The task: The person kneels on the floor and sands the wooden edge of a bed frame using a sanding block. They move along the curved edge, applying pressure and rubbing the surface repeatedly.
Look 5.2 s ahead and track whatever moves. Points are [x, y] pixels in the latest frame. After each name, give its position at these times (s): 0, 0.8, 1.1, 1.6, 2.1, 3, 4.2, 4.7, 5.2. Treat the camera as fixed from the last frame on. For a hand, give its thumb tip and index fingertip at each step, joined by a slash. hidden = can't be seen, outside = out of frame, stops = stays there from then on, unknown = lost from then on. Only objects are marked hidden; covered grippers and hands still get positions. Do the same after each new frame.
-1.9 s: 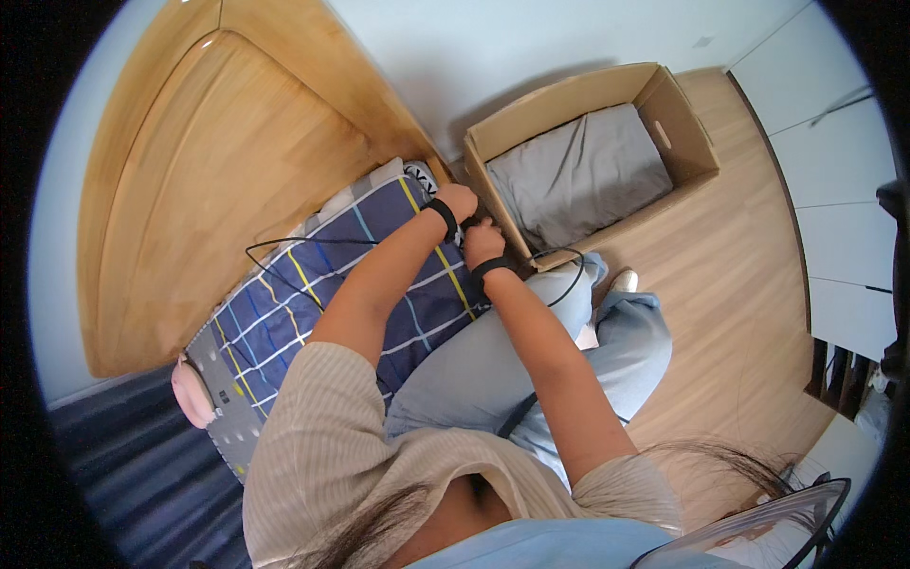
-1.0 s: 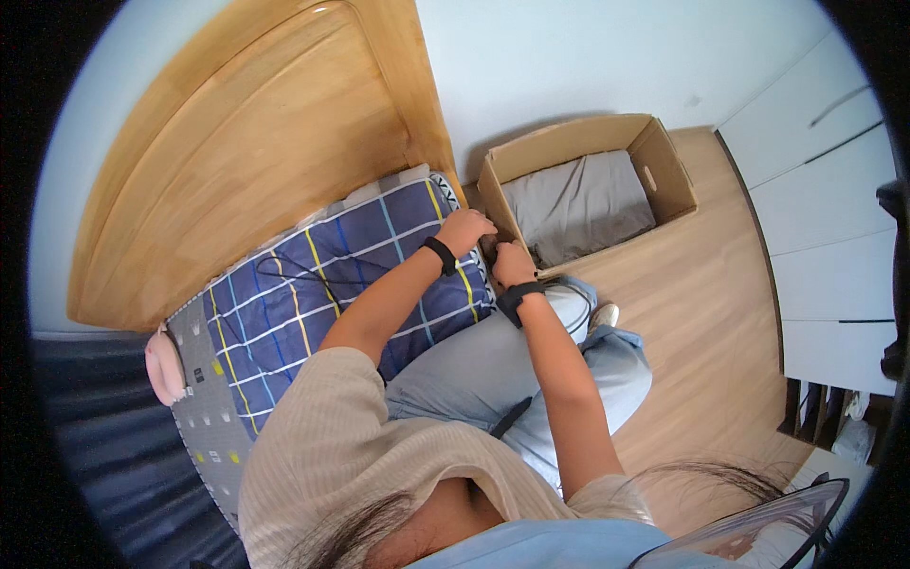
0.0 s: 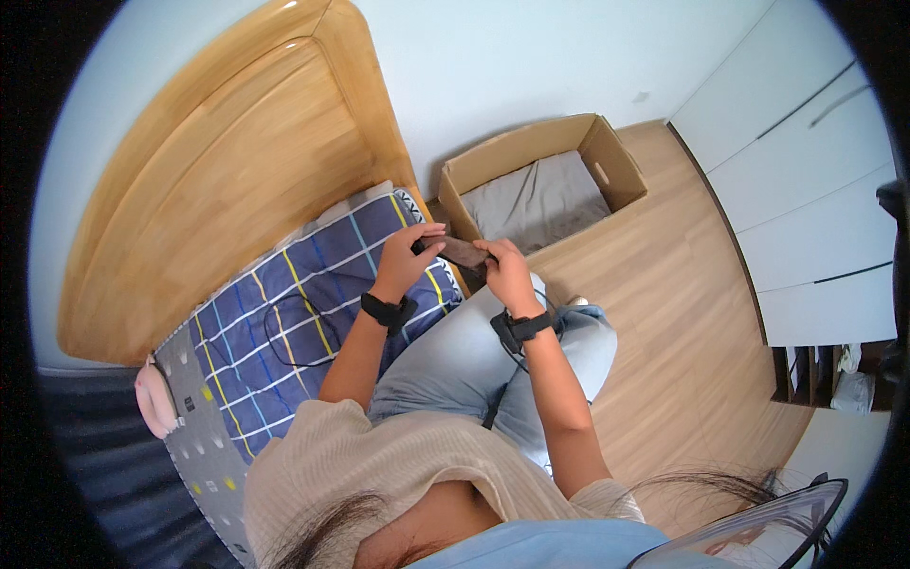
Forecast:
brown cleaning cloth: [456, 250] [463, 235] [476, 222] [480, 200] [449, 218] [463, 248] [473, 235] [536, 194] [590, 169]
cardboard box with gray fabric inside: [540, 195] [540, 195] [540, 195] [540, 195] [540, 195] [543, 211] [561, 200] [614, 171] [650, 145]
left hand: [441, 245]/[442, 227] [472, 249]/[460, 213] [491, 235]/[480, 215] [496, 190]/[466, 211] [452, 201]/[428, 235] [468, 234]/[457, 253] [484, 230]/[471, 258] [548, 188]/[533, 212] [594, 163]/[590, 183]
right hand: [492, 263]/[477, 243] [499, 253]/[491, 232] [514, 233]/[506, 213] [531, 207]/[523, 195] [586, 171]/[577, 165] [622, 198]/[619, 197] [629, 187]/[630, 191] [678, 175]/[679, 179] [695, 151]/[695, 154]

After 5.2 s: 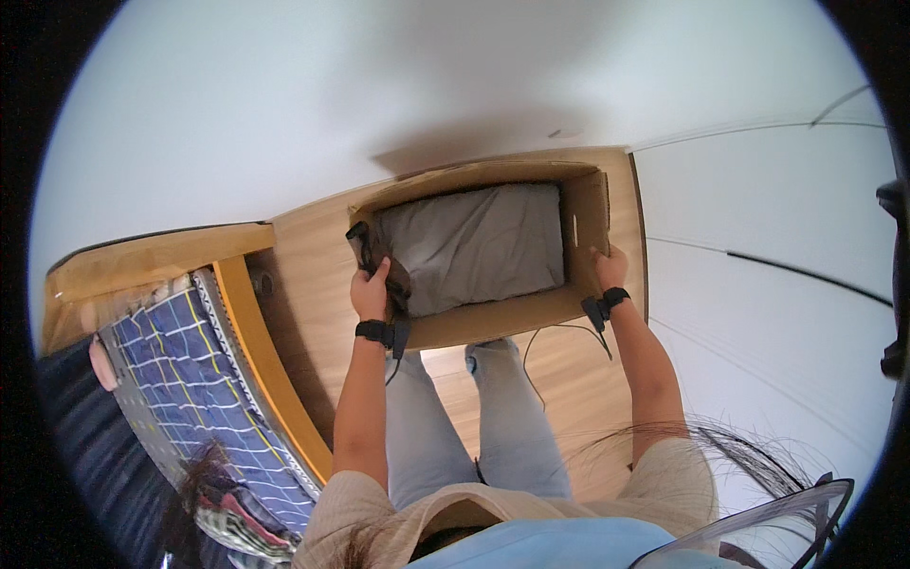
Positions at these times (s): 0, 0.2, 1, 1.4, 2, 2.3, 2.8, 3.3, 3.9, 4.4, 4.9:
brown cleaning cloth: [380, 265] [410, 249] [487, 220] [496, 227] [452, 278] [382, 314] [274, 401] [201, 434] [91, 329] [66, 264] [73, 268]
cardboard box with gray fabric inside: [479, 252] [509, 238] [560, 222] [568, 220] [589, 162] stops
left hand: [385, 260]/[373, 283] [419, 244]/[405, 271] [497, 219]/[476, 235] [508, 227]/[486, 231] [463, 284]/[459, 279] [384, 322]/[389, 312] [276, 419]/[278, 406] [215, 457]/[207, 448] [158, 469]/[151, 470] [181, 512]/[177, 509] [135, 453]/[130, 450]
right hand: [592, 249]/[595, 249] [615, 235]/[616, 235] [643, 226]/[647, 227] [659, 232]/[662, 227] [584, 250]/[581, 230] [491, 293]/[482, 273] [298, 416]/[284, 378] [236, 456]/[216, 433] [104, 351]/[93, 329] [76, 254]/[61, 251] [89, 250]/[67, 260]

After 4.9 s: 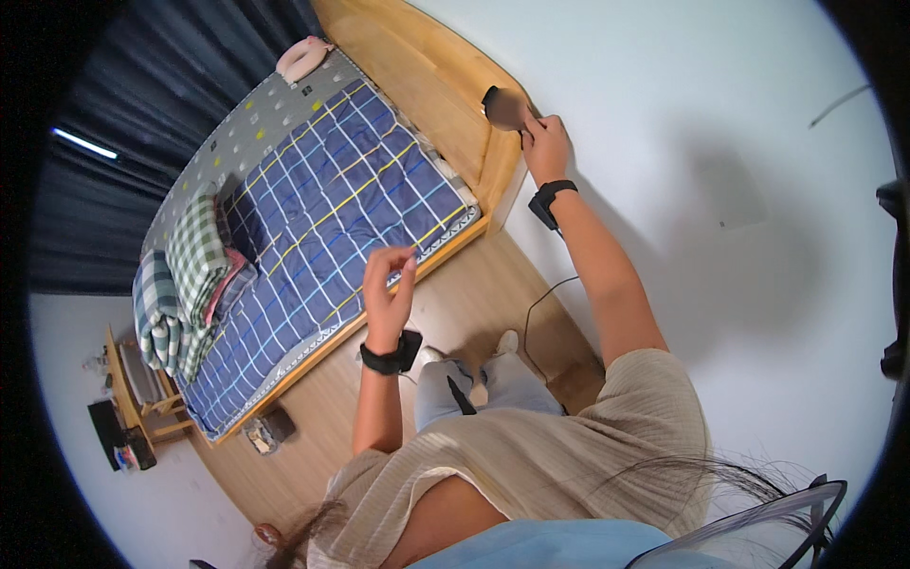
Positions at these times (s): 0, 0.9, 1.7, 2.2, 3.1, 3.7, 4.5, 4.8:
brown cleaning cloth: [508, 110] [523, 140] [511, 190] [511, 201] [503, 208] [502, 209] [501, 217] [499, 222]
left hand: [410, 260]/[409, 252] [521, 151]/[531, 129] [501, 193]/[512, 181] [498, 211]/[507, 198] [496, 220]/[502, 210] [497, 227]/[502, 215] [487, 236]/[499, 222] [484, 241]/[496, 227]
right hand: [526, 134]/[520, 106] [530, 149]/[527, 135] [517, 183]/[513, 175] [509, 197]/[511, 186] [507, 210]/[504, 202] [502, 214]/[507, 204] [501, 226]/[498, 219] [500, 233]/[497, 224]

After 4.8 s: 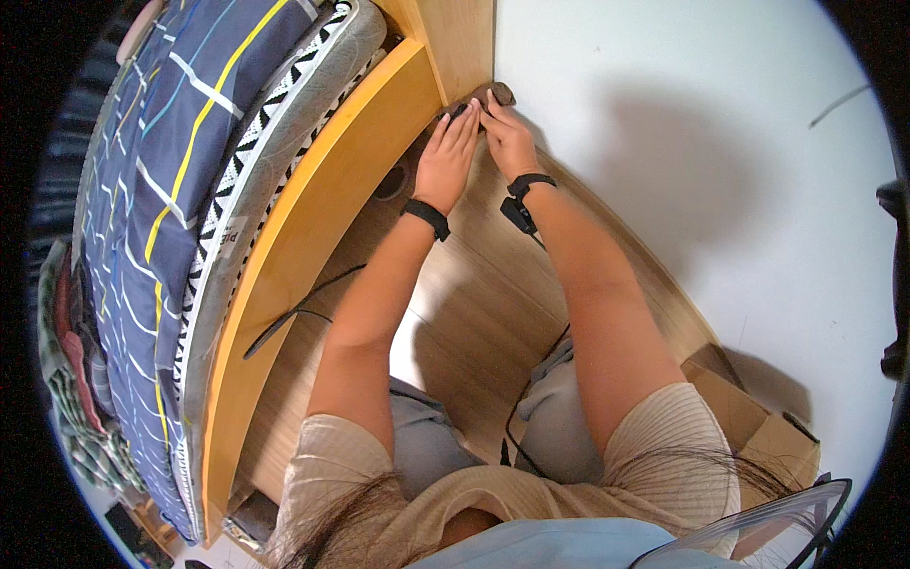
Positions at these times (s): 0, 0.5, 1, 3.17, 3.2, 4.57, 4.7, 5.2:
brown cleaning cloth: [481, 100] [481, 113] [481, 120] [467, 134] [467, 134] [462, 127] [465, 132] [469, 144]
left hand: [458, 151]/[476, 110] [461, 157]/[476, 120] [456, 164]/[474, 127] [442, 181]/[456, 152] [442, 180]/[456, 151] [442, 126]/[425, 122] [445, 130]/[430, 127] [451, 144]/[441, 141]
right hand: [490, 128]/[477, 108] [486, 134]/[480, 114] [490, 117]/[496, 112] [470, 132]/[490, 123] [469, 130]/[490, 121] [472, 115]/[473, 115] [473, 119]/[477, 118] [479, 133]/[483, 132]

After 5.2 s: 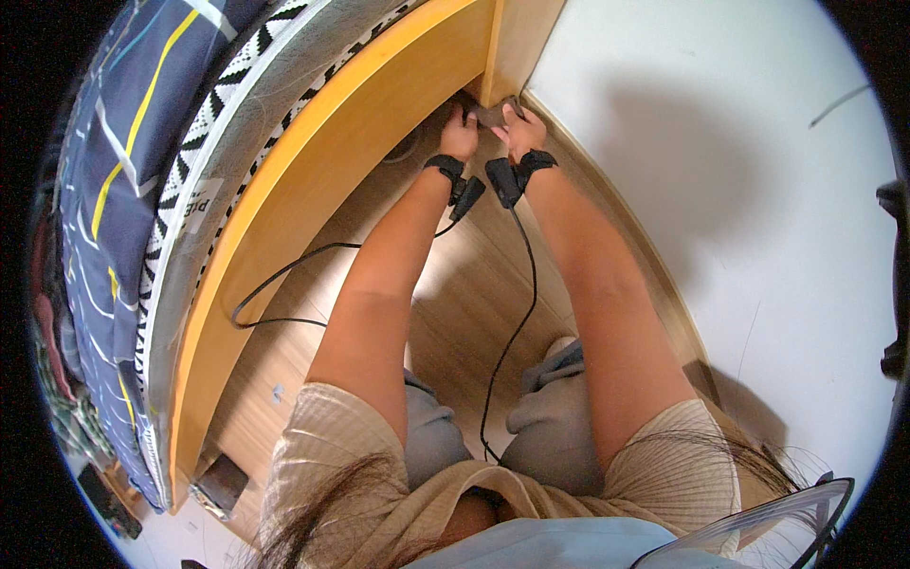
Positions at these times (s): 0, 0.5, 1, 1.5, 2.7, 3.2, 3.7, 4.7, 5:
brown cleaning cloth: [489, 114] [490, 123] [491, 108] [490, 91] outside [458, 9] [405, 54] [365, 92] [464, 16]
left hand: [470, 111]/[457, 106] [473, 122]/[454, 114] [474, 106]/[453, 94] [473, 92]/[464, 81] [528, 73]/[545, 84] [454, 170]/[468, 144] [320, 212]/[289, 146] [304, 202]/[296, 161] [285, 207]/[281, 172]
right hand: [504, 105]/[508, 104] [502, 111]/[514, 114] [503, 96]/[516, 97] [505, 76]/[508, 74] [479, 5]/outside [444, 28]/outside [389, 79]/[392, 31] [368, 120]/[356, 74] [463, 35]/outside

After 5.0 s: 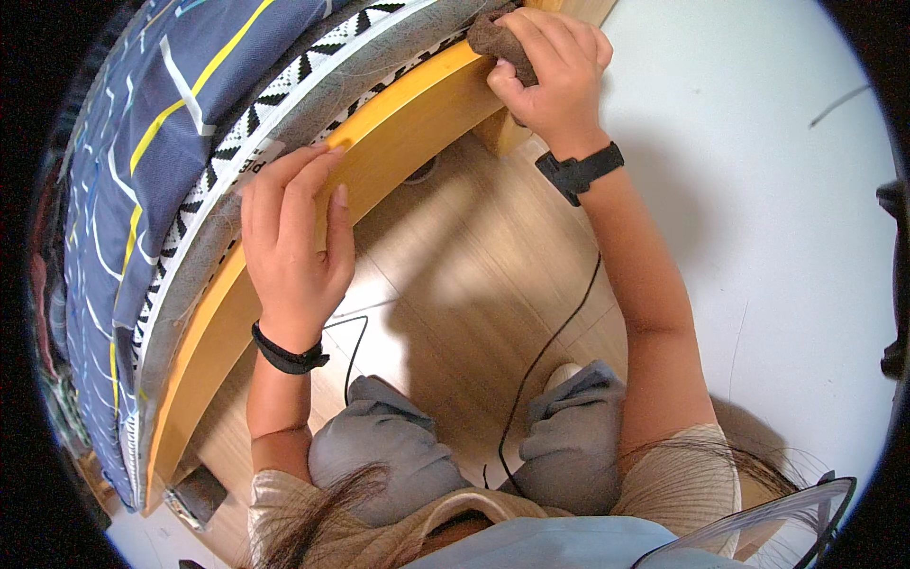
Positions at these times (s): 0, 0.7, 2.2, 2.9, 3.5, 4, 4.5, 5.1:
brown cleaning cloth: [505, 46] [436, 89] [503, 91] [473, 109] [413, 163] [504, 115] [521, 76] [396, 151]
left hand: [328, 190]/[335, 153] [330, 186]/[339, 139] [358, 203]/[372, 113] [373, 206]/[379, 111] [388, 217]/[379, 113] [401, 233]/[385, 123] [411, 228]/[401, 125] [385, 222]/[382, 118]
right hand: [501, 63]/[507, 21] [424, 109]/[426, 65] [485, 115]/[509, 79] [431, 156]/[473, 96] [403, 196]/[367, 200] [501, 131]/[494, 108] [524, 96]/[519, 51] [402, 162]/[380, 131]

